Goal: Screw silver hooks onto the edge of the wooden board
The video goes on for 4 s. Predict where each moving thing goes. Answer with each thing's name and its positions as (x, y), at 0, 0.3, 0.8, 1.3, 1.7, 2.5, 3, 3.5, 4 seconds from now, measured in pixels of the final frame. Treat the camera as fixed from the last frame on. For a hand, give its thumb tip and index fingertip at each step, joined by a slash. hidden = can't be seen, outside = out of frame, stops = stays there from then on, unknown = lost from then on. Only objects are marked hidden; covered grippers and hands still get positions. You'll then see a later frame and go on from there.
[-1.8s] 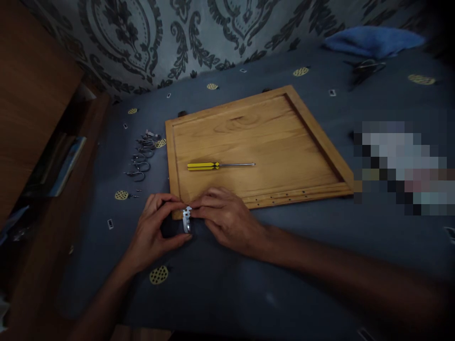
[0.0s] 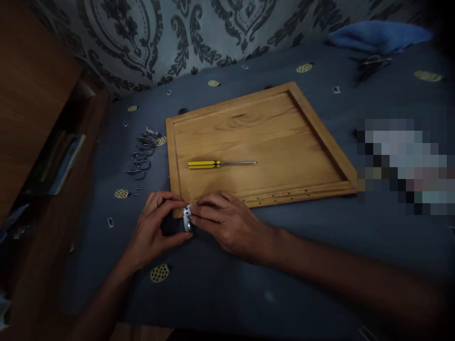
left hand: (190, 226)/(188, 207) (190, 226)/(187, 207) (189, 226)/(186, 207) (189, 228)/(186, 204) (123, 191)/(124, 189) (134, 197)/(136, 195) (132, 201)/(135, 197) stops

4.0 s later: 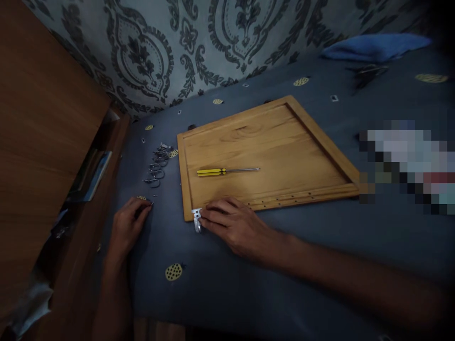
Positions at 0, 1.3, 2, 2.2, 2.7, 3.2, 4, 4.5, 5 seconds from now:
small screw: (151, 203) (196, 212) (197, 211) (197, 211) (197, 212) hidden hidden hidden hidden
left hand: (150, 206)/(152, 206) (194, 209)/(196, 213) (196, 208)/(193, 214) (196, 208)/(192, 214) (190, 206)/(195, 207) (204, 235)/(198, 207) (203, 231)/(197, 208) stops
right hand: (207, 226)/(199, 223) (208, 227)/(199, 226) (207, 229)/(198, 223) (207, 228)/(198, 222) (209, 229)/(198, 222) (209, 228)/(198, 224) (209, 215)/(192, 214) (212, 214)/(189, 213) (194, 217)/(189, 217)

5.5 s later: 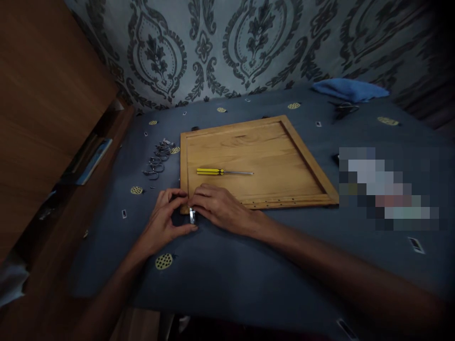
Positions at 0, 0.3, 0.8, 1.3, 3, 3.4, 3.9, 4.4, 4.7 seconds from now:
yellow-handled screwdriver: (220, 171) (220, 171) (220, 171) (220, 171) (227, 171) (214, 168) (193, 179) (191, 184) (185, 183)
left hand: (198, 224)/(192, 202) (198, 224)/(192, 203) (198, 225)/(194, 204) (198, 224)/(193, 203) (190, 216)/(186, 202) (196, 221)/(193, 203) stops
right hand: (191, 206)/(187, 208) (192, 205)/(187, 206) (192, 205)/(190, 206) (192, 207)/(187, 210) (219, 173)/(220, 168) (209, 166)/(211, 172) (187, 180)/(191, 184) (182, 185)/(194, 187) (177, 184)/(182, 184)

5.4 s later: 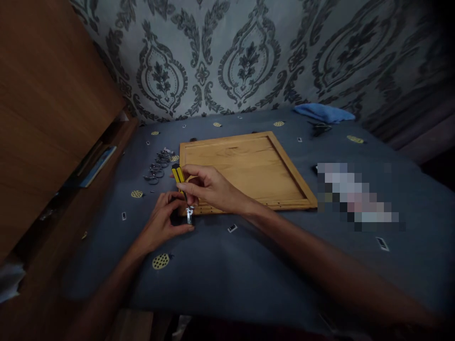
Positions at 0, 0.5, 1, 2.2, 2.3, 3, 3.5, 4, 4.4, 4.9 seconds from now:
left hand: (194, 225)/(191, 207) (193, 224)/(190, 207) (193, 223)/(189, 208) (194, 224)/(190, 207) (194, 224)/(190, 207) (194, 224)/(188, 208) (193, 224)/(188, 209) (193, 224)/(187, 210) (193, 224)/(188, 204) (184, 187)/(173, 174)
right hand: (174, 187)/(179, 186) (175, 186)/(182, 188) (176, 186)/(181, 186) (173, 192)/(186, 182) (176, 194)/(184, 189) (171, 195)/(192, 188) (172, 194)/(192, 189) (173, 195)/(193, 191) (171, 195)/(192, 191) (173, 195)/(188, 192)

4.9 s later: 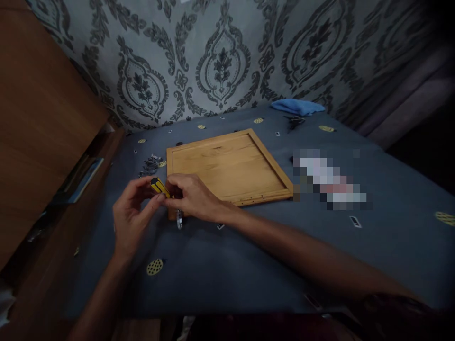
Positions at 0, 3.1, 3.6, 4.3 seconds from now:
yellow-handled screwdriver: (165, 193) (159, 207) (162, 202) (164, 198)
left hand: (166, 192)/(156, 180) (174, 206)/(170, 212) (172, 203)/(173, 207) (173, 200)/(171, 196)
right hand: (159, 200)/(172, 196) (176, 212)/(176, 207) (190, 204)/(180, 203) (192, 223)/(179, 220)

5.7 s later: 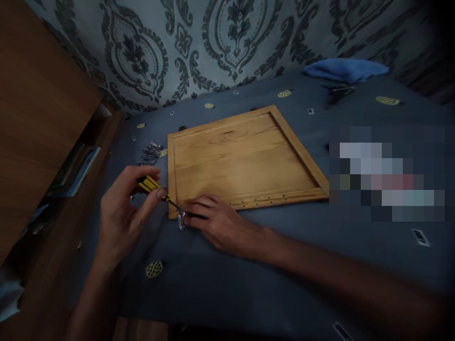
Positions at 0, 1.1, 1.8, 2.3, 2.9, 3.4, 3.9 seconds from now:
left hand: (164, 187)/(160, 172) (162, 186)/(158, 169) (167, 189)/(163, 167) (169, 193)/(162, 175) (168, 194)/(158, 173) stops

